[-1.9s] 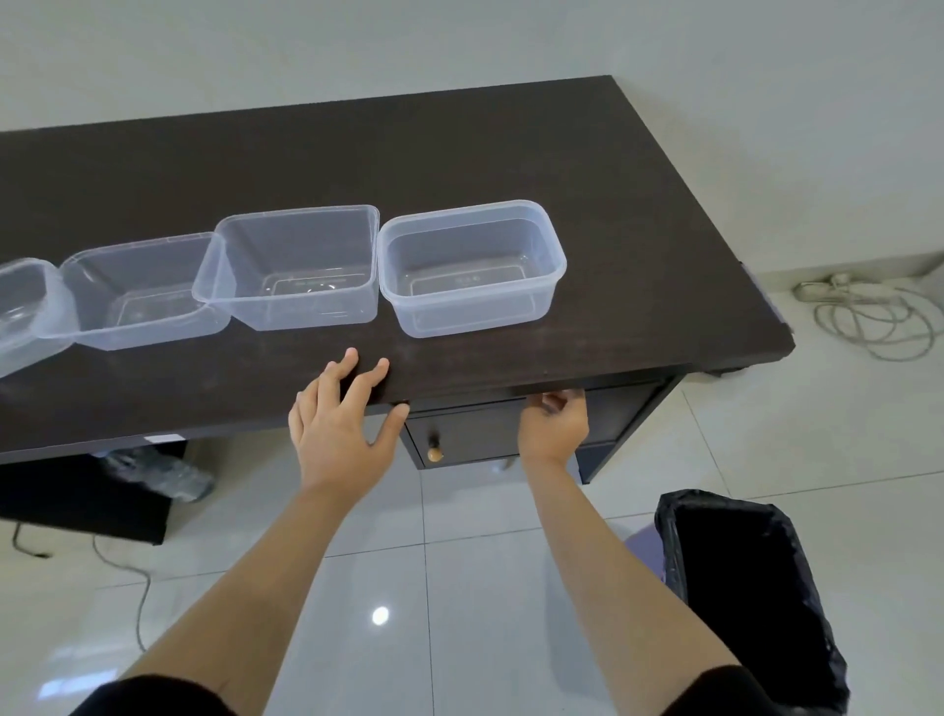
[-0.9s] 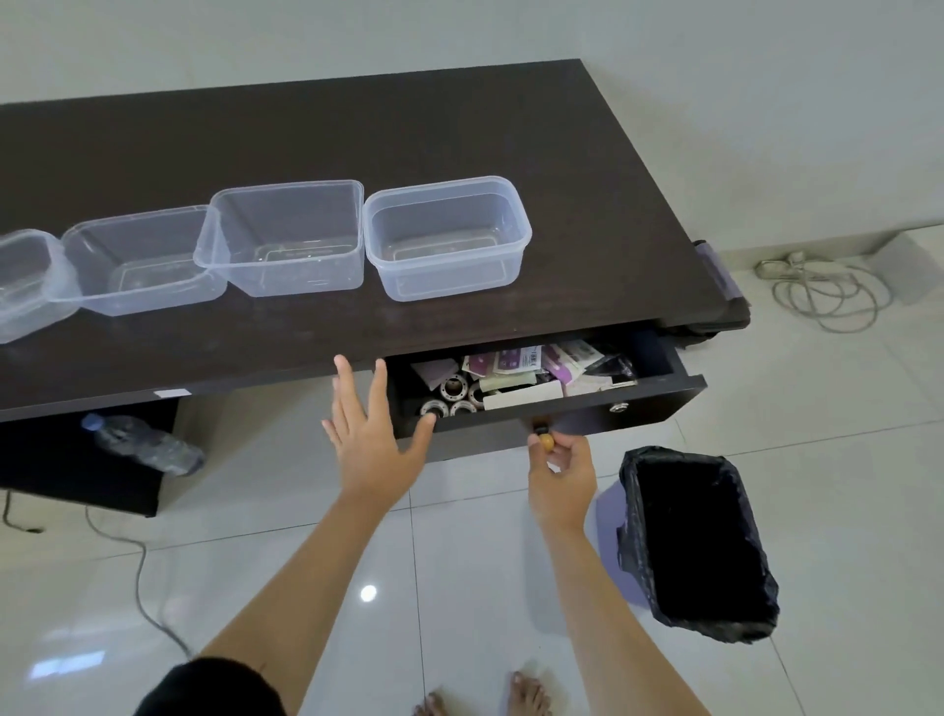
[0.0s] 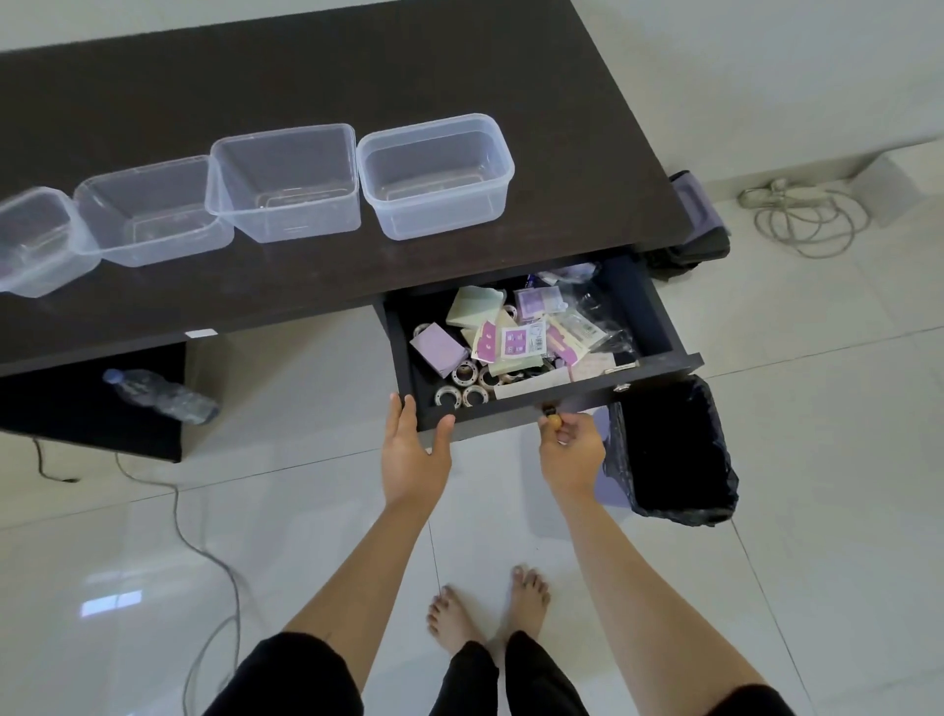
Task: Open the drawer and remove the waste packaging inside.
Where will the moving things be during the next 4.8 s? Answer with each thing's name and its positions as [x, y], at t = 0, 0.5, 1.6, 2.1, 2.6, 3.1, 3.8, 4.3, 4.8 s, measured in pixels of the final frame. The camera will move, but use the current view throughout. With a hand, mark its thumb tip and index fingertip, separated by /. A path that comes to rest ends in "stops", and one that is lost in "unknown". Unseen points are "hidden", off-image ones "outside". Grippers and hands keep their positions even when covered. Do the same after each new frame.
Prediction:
dark desk drawer: [531, 345] [541, 370] [536, 376] stops
bunch of purple and clear wrappers: [534, 328] [534, 328] [534, 328] [579, 268] [563, 294] [569, 308] [670, 343] [920, 329] [914, 421]
left hand: [447, 414]/[405, 393] [456, 464]/[415, 436] [476, 443]/[441, 414] [528, 375]/[478, 298] [515, 381]/[488, 314] [504, 356]/[508, 356] [538, 352]/[545, 343] [741, 335]/[743, 330] [812, 434]/[790, 425]
right hand: [547, 417]/[555, 418] [558, 461]/[567, 461] [574, 432]/[596, 424] [539, 372]/[573, 296] [560, 383]/[547, 342] [578, 365]/[551, 343] [639, 341]/[634, 317] [817, 337]/[809, 305] [862, 419]/[830, 403]

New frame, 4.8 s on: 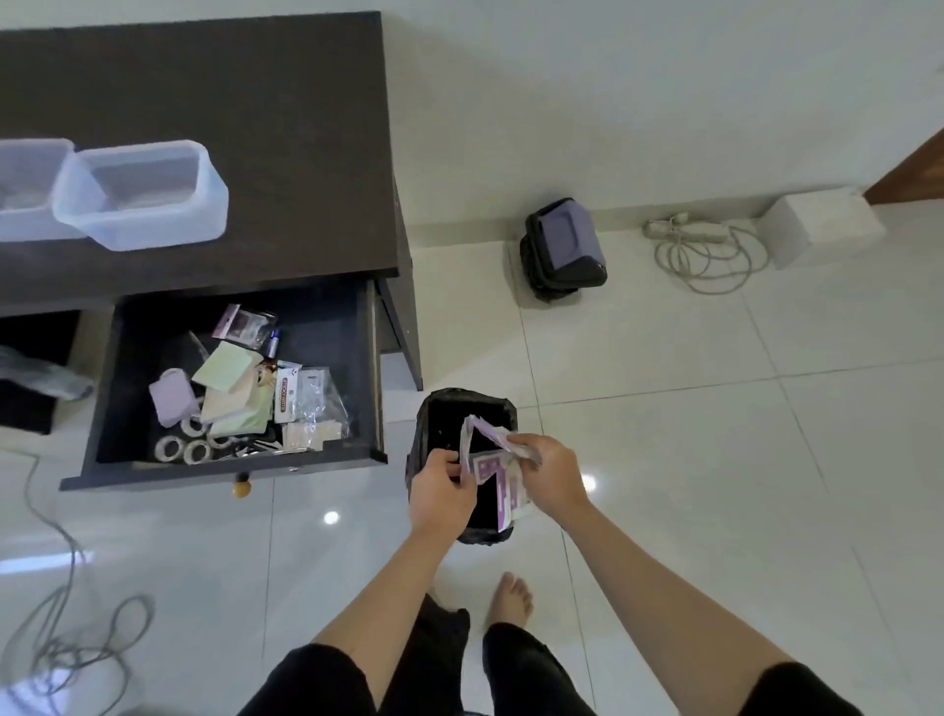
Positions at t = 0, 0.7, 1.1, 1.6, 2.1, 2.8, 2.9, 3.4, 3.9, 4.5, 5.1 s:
bunch of purple and clear wrappers: [494, 465] [466, 469] [447, 462] stops
clear packet with purple header: [245, 326] [245, 326] [245, 326] [245, 326] [245, 326] [245, 326] [245, 326] [247, 332] [235, 329] [179, 321] [165, 407]
clear packet with white and red header: [307, 397] [307, 397] [307, 397] [307, 397] [307, 397] [303, 395] [307, 398] [318, 403] [318, 408] [317, 361] [297, 416]
left hand: [468, 468]/[460, 457] [458, 475]/[458, 463] [456, 480]/[443, 457] [422, 510]/[431, 492] [256, 475]/[247, 450] [201, 375]/[194, 354] [211, 359]/[202, 338] [241, 346]/[242, 332] [227, 342]/[226, 334] [174, 347]/[171, 339] [136, 428]/[148, 417]
right hand: [526, 458]/[507, 440] [476, 469]/[482, 455] [482, 468]/[496, 450] [472, 488]/[469, 479] [319, 441]/[311, 435] [269, 413]/[311, 378] [272, 411]/[318, 370] [288, 417]/[317, 377] [298, 409]/[311, 400] [293, 372]/[296, 375] [294, 433]/[292, 428]

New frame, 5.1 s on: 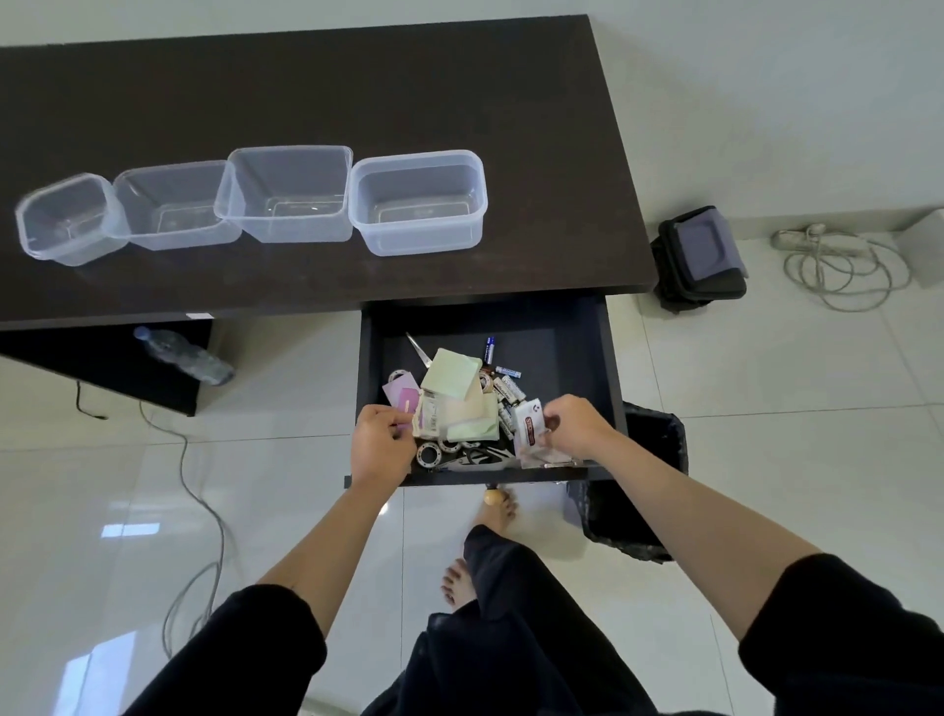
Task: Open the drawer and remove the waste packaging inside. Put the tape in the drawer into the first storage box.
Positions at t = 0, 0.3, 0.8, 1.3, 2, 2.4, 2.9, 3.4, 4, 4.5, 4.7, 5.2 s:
clear packet with purple header: [420, 410] [410, 419] [400, 430] [408, 428] [556, 447] [749, 523] [717, 526] [638, 488] [657, 490] hidden hidden hidden
clear packet with white and red header: [529, 425] [519, 437] [472, 449] [498, 395] [638, 363] [770, 432] [738, 473] [661, 470] [615, 477] [615, 477] [615, 477] hidden
white paper slip: [479, 465] [479, 465] [488, 465] [487, 435] [625, 410] [783, 486] [747, 501] [660, 478] [670, 484] hidden hidden hidden
left hand: [401, 430]/[408, 420] [387, 437]/[393, 426] [381, 443]/[388, 435] [388, 441]/[396, 432] [533, 469]/[542, 455] [738, 542]/[742, 532] [710, 551]/[713, 569] [635, 499]/[644, 501] [665, 519]/[660, 509] [600, 517]/[591, 501] [516, 492]/[510, 476] [417, 417]/[405, 403]
right hand: [545, 444]/[557, 441] [538, 446]/[539, 444] [462, 467]/[473, 455] [503, 414]/[501, 404] [659, 391]/[662, 387] [818, 472]/[825, 465] [775, 494]/[780, 490] [678, 479]/[682, 475] [699, 505]/[697, 498] [660, 498]/[653, 497] [583, 472]/[573, 469] [491, 413]/[480, 408]

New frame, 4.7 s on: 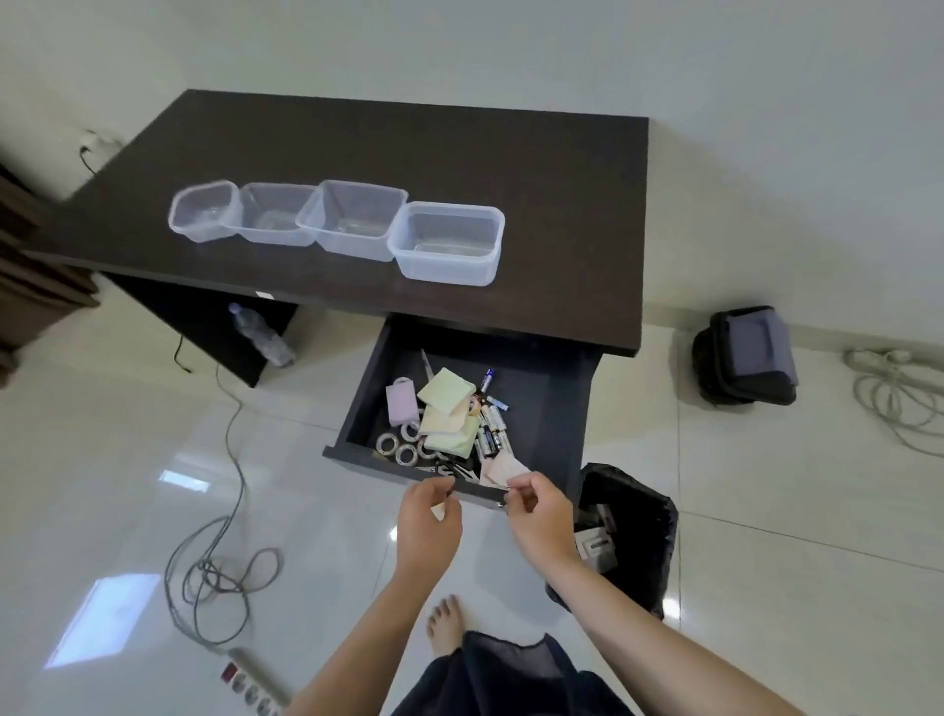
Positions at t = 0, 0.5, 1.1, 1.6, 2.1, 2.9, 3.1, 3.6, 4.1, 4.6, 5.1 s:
pair of orange and white tape rolls: hidden hidden hidden [409, 396] [414, 413] [401, 418] [396, 415] [378, 404] [245, 375] [163, 245] [198, 219]
pair of orange and white tape rolls: hidden hidden hidden [447, 447] [442, 452] [436, 453] [436, 453] [444, 430] [305, 366] [203, 226] [217, 207]
cream sticky note pad: [444, 418] [444, 418] [452, 416] [476, 404] stops
yellow-green sticky note pad: [456, 438] [456, 438] [468, 426] [496, 421] stops
lilac sticky note pad: [401, 402] [401, 402] [416, 391] [436, 396] stops
left hand: [450, 494]/[451, 480] [397, 414]/[394, 401] [402, 405]/[407, 387] [409, 414]/[414, 389] [414, 418]/[420, 403] [393, 411]/[403, 407] [388, 409]/[397, 402] [368, 397]/[378, 389] [225, 370]/[239, 364] [139, 235]/[152, 229] [174, 210]/[186, 193]
right hand: [514, 494]/[506, 490] [459, 427]/[452, 420] [429, 443]/[421, 435] [444, 437]/[444, 428] [436, 442]/[440, 440] [429, 440]/[433, 441] [430, 440]/[430, 447] [445, 417]/[445, 420] [295, 357]/[295, 360] [193, 213]/[192, 209] [203, 189]/[202, 192]

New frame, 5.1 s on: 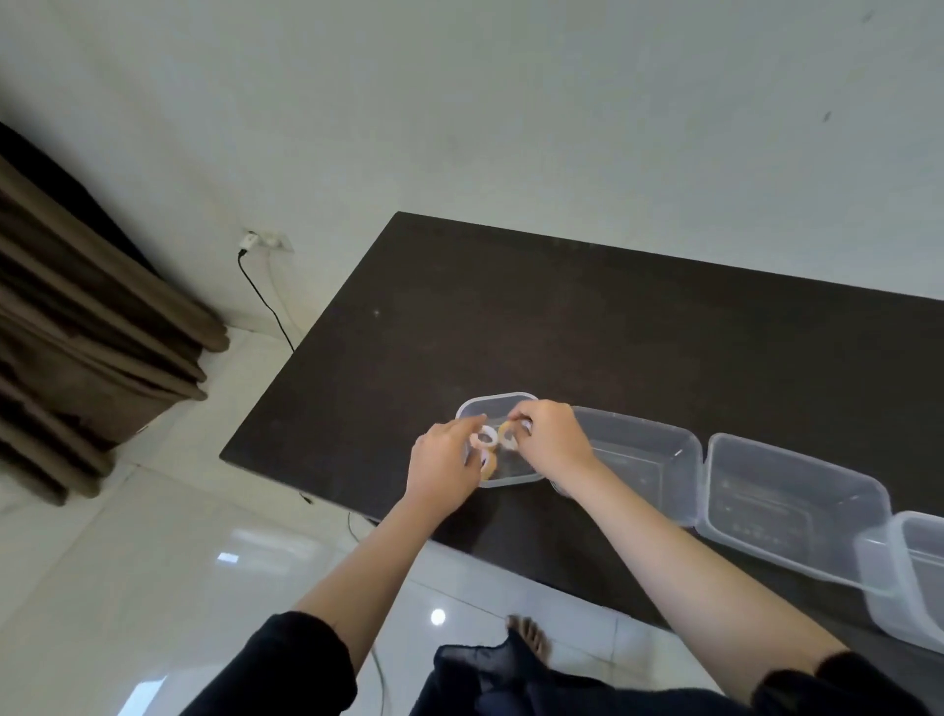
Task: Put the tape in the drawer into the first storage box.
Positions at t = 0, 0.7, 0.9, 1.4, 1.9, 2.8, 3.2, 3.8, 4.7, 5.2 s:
pair of orange and white tape rolls: [513, 433] [525, 450] stops
left hand: [474, 452]/[483, 419] [476, 479]/[477, 432] [485, 515]/[483, 459] outside/[677, 658] outside outside outside outside outside outside
right hand: [519, 422]/[508, 420] [516, 481]/[516, 463] [530, 532]/[532, 508] outside outside outside outside outside outside outside

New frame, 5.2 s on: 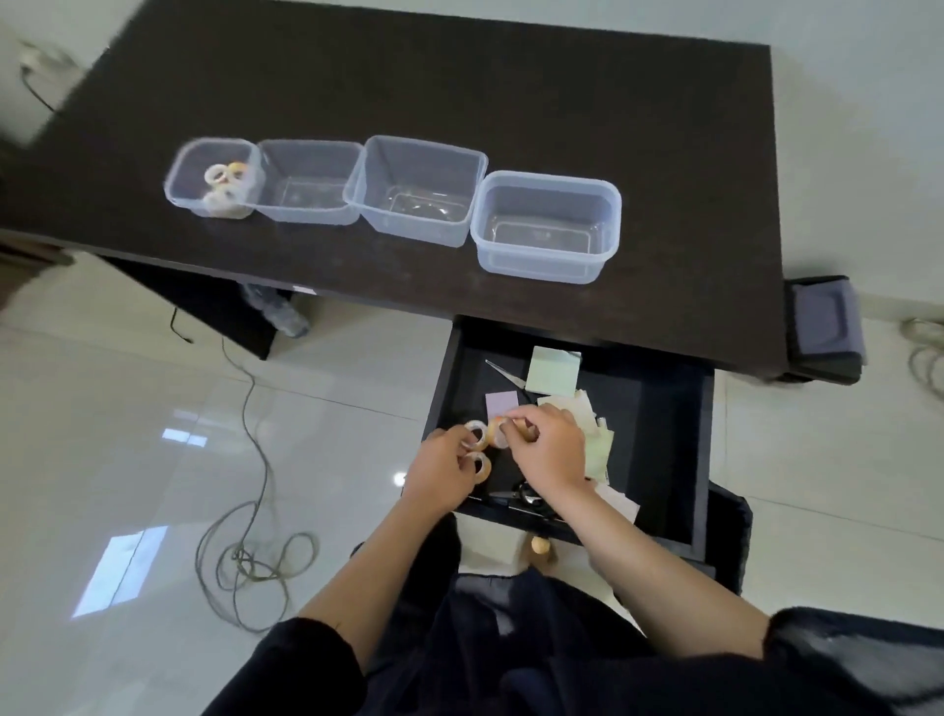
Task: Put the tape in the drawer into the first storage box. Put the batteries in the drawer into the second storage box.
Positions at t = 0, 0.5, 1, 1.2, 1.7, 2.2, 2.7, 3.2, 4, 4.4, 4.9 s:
pair of orange and white tape rolls: [476, 450] [286, 356] [166, 223] [170, 168] [207, 174] [206, 185] [206, 185] [206, 185] hidden hidden hidden
orange and white tape rolls: [503, 433] [336, 351] [224, 239] [216, 184] [228, 161] [229, 167] [229, 167] [229, 167] hidden hidden hidden
cream sticky note pad: [569, 409] [569, 409] [569, 409] [569, 409] [569, 409] [569, 409] [569, 409] [569, 409] [569, 409] [570, 415] [619, 378]
yellow-green sticky note pad: [596, 452] [596, 452] [596, 452] [596, 452] [596, 452] [596, 452] [596, 452] [596, 452] [596, 452] [581, 451] [619, 413]
left hand: [466, 455]/[472, 439] [273, 359]/[278, 344] [144, 222]/[156, 208] [150, 167]/[161, 153] [183, 173]/[202, 166] [143, 215]/[155, 205] [203, 342]/[220, 333] [396, 424]/[411, 418] [536, 455]/[544, 437] [557, 436]/[557, 415] [587, 413]/[598, 401]
right hand: [505, 423]/[501, 418] [328, 343]/[327, 334] [215, 230]/[207, 218] [206, 174]/[201, 165] [217, 168]/[202, 159] [184, 201]/[175, 183] [233, 346]/[236, 322] [437, 453]/[444, 430] [589, 469]/[594, 454] [593, 468]/[603, 442] [640, 435]/[640, 420]

